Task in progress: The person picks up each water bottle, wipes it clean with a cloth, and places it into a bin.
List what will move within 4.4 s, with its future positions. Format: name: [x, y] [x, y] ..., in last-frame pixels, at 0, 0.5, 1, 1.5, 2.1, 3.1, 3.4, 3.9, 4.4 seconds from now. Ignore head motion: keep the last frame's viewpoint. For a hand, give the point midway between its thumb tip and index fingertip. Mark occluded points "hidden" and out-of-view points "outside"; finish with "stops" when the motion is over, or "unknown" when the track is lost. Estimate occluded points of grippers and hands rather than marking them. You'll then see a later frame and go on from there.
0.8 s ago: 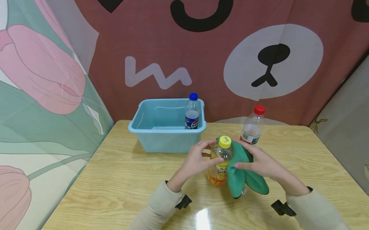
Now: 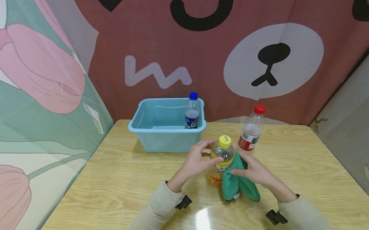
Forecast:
green cloth: [238, 178] [237, 182] [241, 183] [245, 177] [247, 165] [242, 168] [241, 170] [238, 175] [236, 180]
right hand: [230, 159] [228, 164] [233, 163] [237, 159] [240, 150] [232, 153] [232, 154] [229, 158] [228, 162]

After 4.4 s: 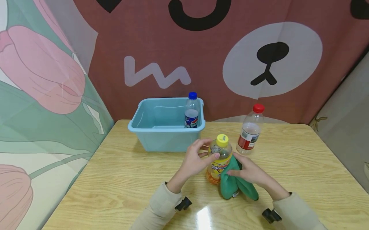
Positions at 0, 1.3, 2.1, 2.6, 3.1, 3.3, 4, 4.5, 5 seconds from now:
green cloth: [235, 179] [239, 181] [237, 168] [236, 170] [233, 176] [233, 178] [240, 182] [258, 182] [277, 182]
right hand: [227, 161] [233, 162] [232, 150] [229, 153] [229, 157] [227, 160] [233, 164] [253, 164] [270, 166]

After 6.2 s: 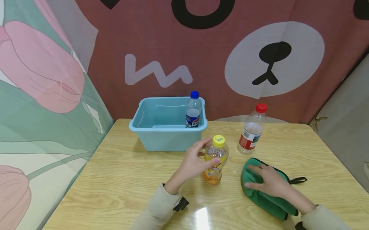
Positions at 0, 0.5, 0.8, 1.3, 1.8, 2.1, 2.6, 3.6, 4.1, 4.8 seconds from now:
yellow-capped iced tea bottle: [215, 160] [203, 161] [196, 161] [181, 160] [174, 158] [169, 152] [160, 135] [159, 95] [169, 99] [172, 112]
left hand: [218, 148] [204, 149] [196, 150] [180, 148] [172, 145] [166, 140] [155, 119] [156, 79] [166, 85] [172, 99]
right hand: [248, 176] [235, 155] [226, 146] [215, 133] [208, 122] [204, 123] stops

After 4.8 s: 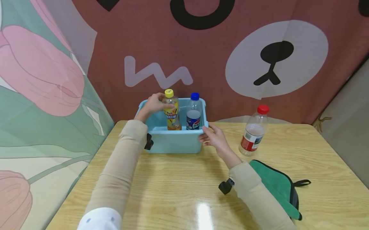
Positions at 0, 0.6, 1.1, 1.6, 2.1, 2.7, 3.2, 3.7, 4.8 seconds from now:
left hand: [172, 101] [176, 106] [173, 105] [169, 103] [177, 116] [193, 145] [201, 163] [201, 163] [225, 159]
right hand: [205, 125] [205, 125] [205, 125] [208, 124] [214, 132] [232, 160] [251, 179] [253, 185] [250, 186]

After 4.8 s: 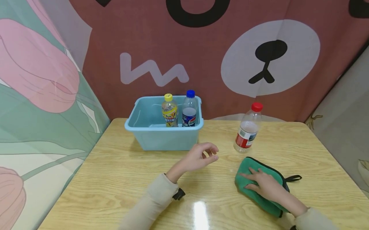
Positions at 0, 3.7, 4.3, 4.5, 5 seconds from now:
green cloth: [261, 186] hidden [252, 160] [250, 160] [248, 160]
red-capped water bottle: [248, 128] [233, 155] stops
left hand: [220, 155] [236, 147] [234, 147] [231, 144] [231, 145]

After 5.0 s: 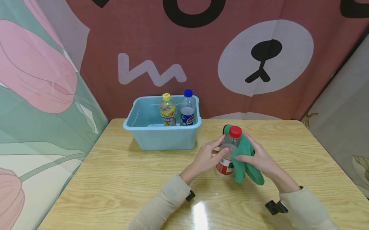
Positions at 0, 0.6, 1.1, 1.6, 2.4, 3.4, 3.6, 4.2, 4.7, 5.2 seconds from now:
green cloth: [245, 156] [245, 157] [243, 165] [244, 168] [250, 162] [249, 157] [249, 158] [248, 160] [245, 164] [242, 169]
right hand: [238, 142] [237, 143] [236, 150] [238, 154] [247, 149] [244, 143] [242, 144] [240, 146] [238, 150] [234, 154]

